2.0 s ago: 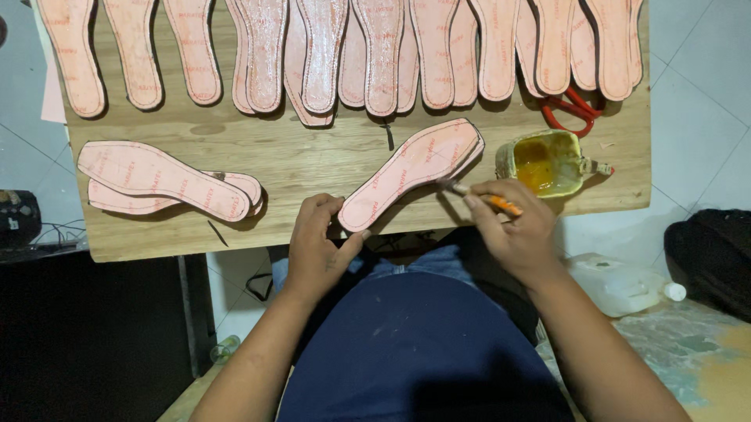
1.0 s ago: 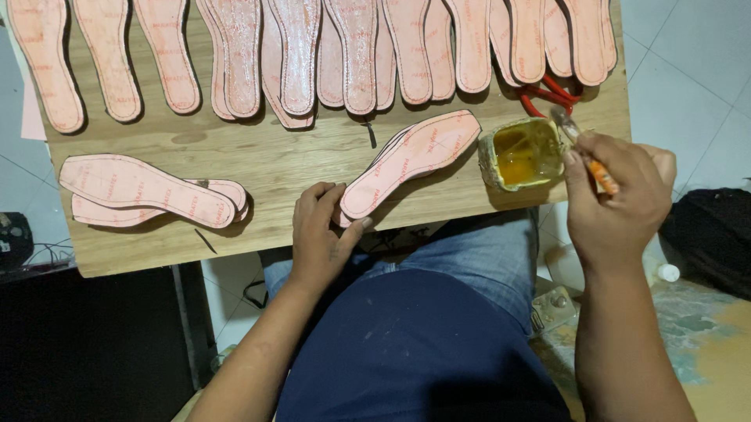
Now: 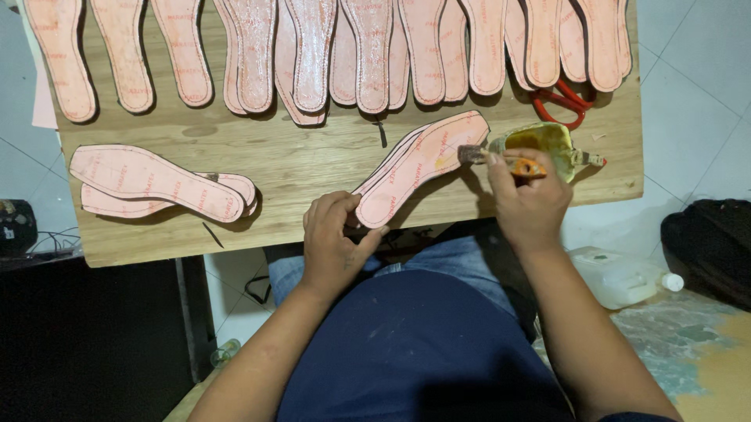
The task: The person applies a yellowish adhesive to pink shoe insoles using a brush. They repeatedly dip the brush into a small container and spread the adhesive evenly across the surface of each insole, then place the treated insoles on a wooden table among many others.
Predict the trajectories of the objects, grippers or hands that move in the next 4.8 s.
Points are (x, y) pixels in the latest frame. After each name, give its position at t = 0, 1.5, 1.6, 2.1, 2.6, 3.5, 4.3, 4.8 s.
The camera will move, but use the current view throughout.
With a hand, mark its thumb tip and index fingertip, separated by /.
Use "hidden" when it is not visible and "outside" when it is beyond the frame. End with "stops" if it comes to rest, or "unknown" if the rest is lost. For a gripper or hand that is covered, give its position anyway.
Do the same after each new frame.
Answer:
orange-handled brush: (502, 161) (438, 182) (432, 190) (410, 223) (520, 174) (552, 166) (395, 220) (369, 218)
pink insole: (420, 164) (420, 167) (420, 167) (418, 164) (416, 165) (416, 169) (407, 174) (400, 172)
left hand: (383, 232)/(358, 199) (382, 231)/(360, 199) (382, 231)/(360, 199) (381, 230)/(356, 196) (376, 229)/(352, 193) (373, 234)/(344, 193) (352, 227)/(333, 195) (348, 226)/(325, 192)
right hand: (495, 157)/(510, 155) (432, 190)/(436, 177) (425, 199)/(430, 185) (405, 235)/(407, 214) (501, 182)/(510, 172) (543, 166)/(554, 165) (396, 232)/(394, 218) (368, 231)/(363, 214)

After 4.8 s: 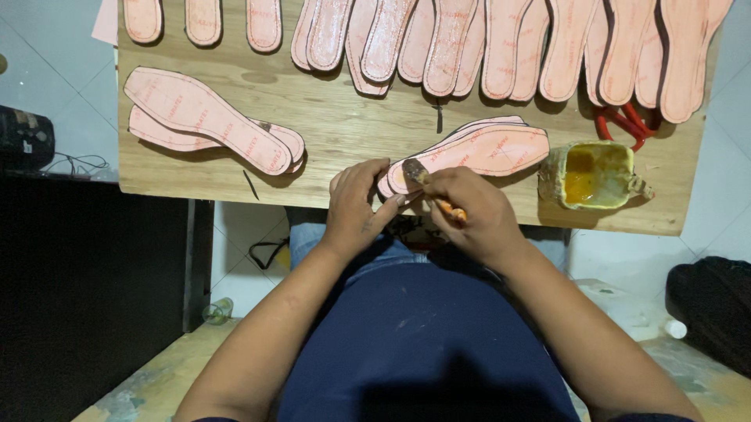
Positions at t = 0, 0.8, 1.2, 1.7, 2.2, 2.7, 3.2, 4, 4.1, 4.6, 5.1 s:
orange-handled brush: (434, 193) (461, 209) (451, 199) (463, 184) (450, 189) (467, 162) (542, 152) (535, 154) (514, 170) (537, 180) (571, 185)
pink insole: (467, 156) (466, 155) (467, 156) (465, 153) (465, 153) (465, 152) (468, 158) (432, 169) (433, 170) (432, 173) (425, 172)
left hand: (400, 200)/(385, 161) (394, 202)/(380, 157) (395, 202)/(383, 160) (395, 201)/(385, 164) (393, 202)/(377, 155) (402, 217)/(368, 146) (413, 195)/(389, 137) (385, 227)/(355, 179) (385, 228)/(354, 179) (365, 221)/(354, 190) (356, 227)/(367, 202)
right hand: (429, 206)/(431, 188) (455, 223)/(454, 206) (456, 212)/(450, 202) (460, 195)/(462, 184) (449, 201)/(453, 188) (454, 165)/(469, 154) (530, 151)/(549, 141) (524, 154)/(531, 147) (502, 174)/(509, 166) (532, 180)/(539, 171) (589, 176)/(575, 175)

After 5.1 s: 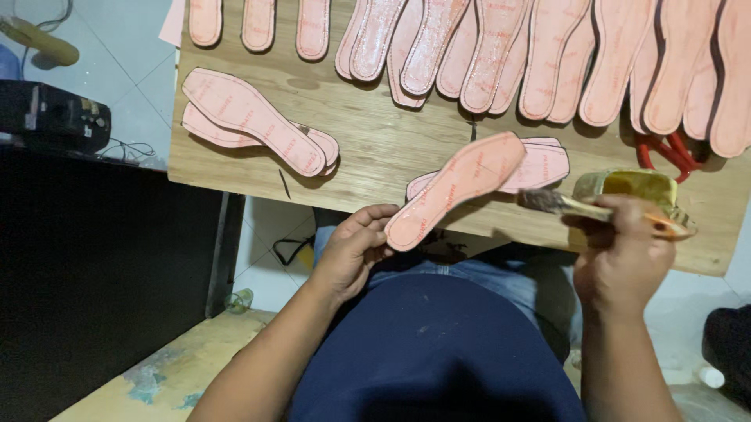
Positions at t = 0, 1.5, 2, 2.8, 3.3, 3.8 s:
orange-handled brush: (604, 213) (387, 155) (618, 230) (639, 300) (508, 251) (468, 255)
pink insole: (455, 188) (172, 152) (186, 127) (198, 127) stops
thin stack of pink insoles: (516, 173) (516, 173) (516, 173) (495, 178) (444, 138) (500, 164)
thick stack of pink insoles: (258, 122) (302, 107) (586, 100) (642, 181) (492, 145) (515, 189)
left hand: (382, 234)/(395, 211) (162, 223)/(154, 196) (160, 211)/(159, 201) (455, 216)/(457, 166) (498, 233)/(466, 169) (450, 242)/(477, 167)
right hand: (624, 206)/(610, 203) (333, 170)/(355, 146) (595, 207)/(596, 208) (600, 286)/(612, 255) (482, 256)/(515, 210) (453, 279)/(466, 245)

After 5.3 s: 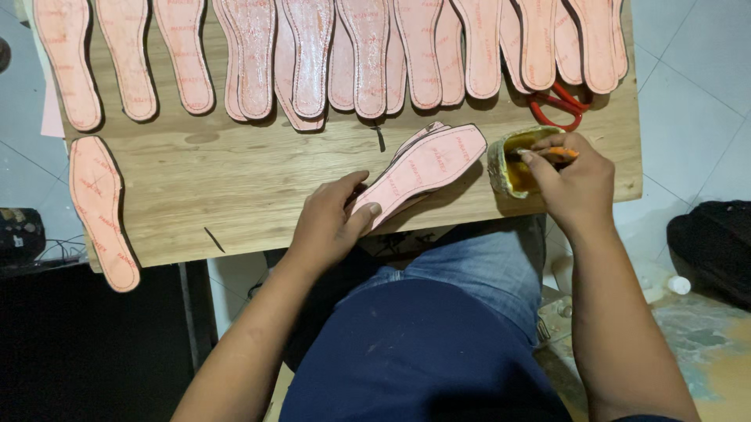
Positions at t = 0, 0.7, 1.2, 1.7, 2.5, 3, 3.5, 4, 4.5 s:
orange-handled brush: (543, 155) (511, 164) (473, 138) (559, 146) (538, 176) (497, 149) (485, 190) (576, 170) (597, 162)
pink insole: (419, 173) (395, 191) (392, 192) (392, 188) (392, 193) (389, 193) (392, 193) (403, 185) (407, 178)
left hand: (375, 209)/(364, 176) (364, 255)/(338, 212) (363, 256)/(338, 216) (362, 255)/(331, 209) (333, 249)/(336, 229) (331, 249)/(335, 232) (331, 246)/(335, 230) (334, 239)/(343, 220) (344, 236)/(350, 213)
right hand: (529, 156)/(540, 148) (488, 171)/(494, 151) (455, 140)/(462, 128) (546, 150)/(547, 140) (533, 176)/(541, 163) (489, 153)/(497, 143) (473, 197)/(476, 185) (559, 174)/(565, 164) (584, 174)/(591, 162)

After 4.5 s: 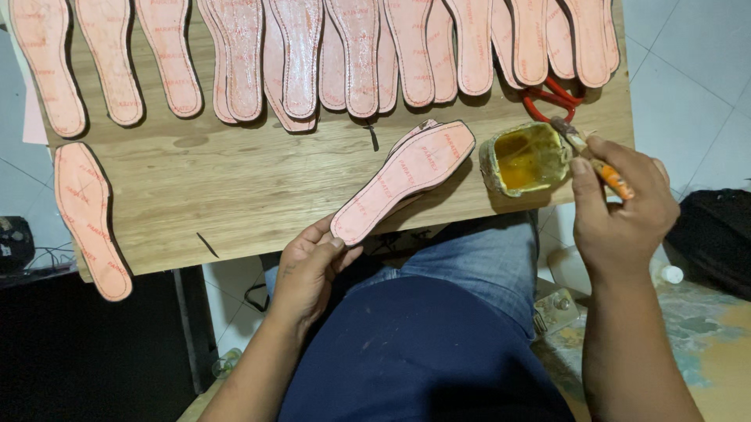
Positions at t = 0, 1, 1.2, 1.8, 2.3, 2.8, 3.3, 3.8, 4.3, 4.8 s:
orange-handled brush: (593, 158) (468, 126) (441, 140) (440, 186) (541, 171) (539, 189) (497, 175) (483, 173) (483, 164) (439, 173)
left hand: (339, 239)/(345, 215) (341, 243)/(345, 212) (341, 242)/(344, 212) (340, 240)/(345, 215) (340, 242)/(351, 219) (347, 237)/(356, 215) (349, 229)/(357, 208) stops
right hand: (579, 171)/(586, 159) (464, 123)/(474, 116) (436, 140)/(441, 134) (448, 187)/(448, 173) (535, 172)/(549, 158) (543, 190)/(552, 179) (490, 174)/(503, 171) (475, 169)/(487, 168) (474, 159)/(486, 156) (429, 176)/(434, 166)

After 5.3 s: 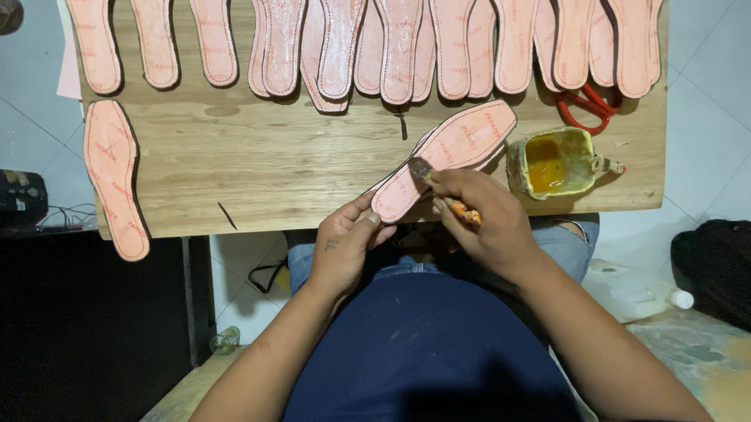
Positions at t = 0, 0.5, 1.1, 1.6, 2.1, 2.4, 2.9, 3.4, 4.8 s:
orange-handled brush: (446, 192) (417, 235) (422, 223) (455, 212) (462, 198) (435, 215) (422, 224) (420, 220) (495, 167)
pink insole: (442, 156) (439, 155) (442, 155) (442, 156) (444, 156) (440, 157) (437, 150) (440, 150) (422, 175)
left hand: (377, 214)/(383, 189) (368, 220)/(383, 188) (367, 209)/(389, 189) (372, 207)/(385, 189) (373, 205)/(385, 188) (369, 209)/(381, 189) (367, 208)/(369, 184) (380, 215)/(368, 181) (358, 235)/(344, 203)
right hand: (434, 206)/(439, 187) (420, 256)/(413, 234) (418, 239)/(415, 217) (448, 227)/(449, 208) (456, 203)/(463, 192) (436, 234)/(434, 220) (427, 245)/(423, 231) (420, 240)/(417, 224) (480, 162)/(490, 156)

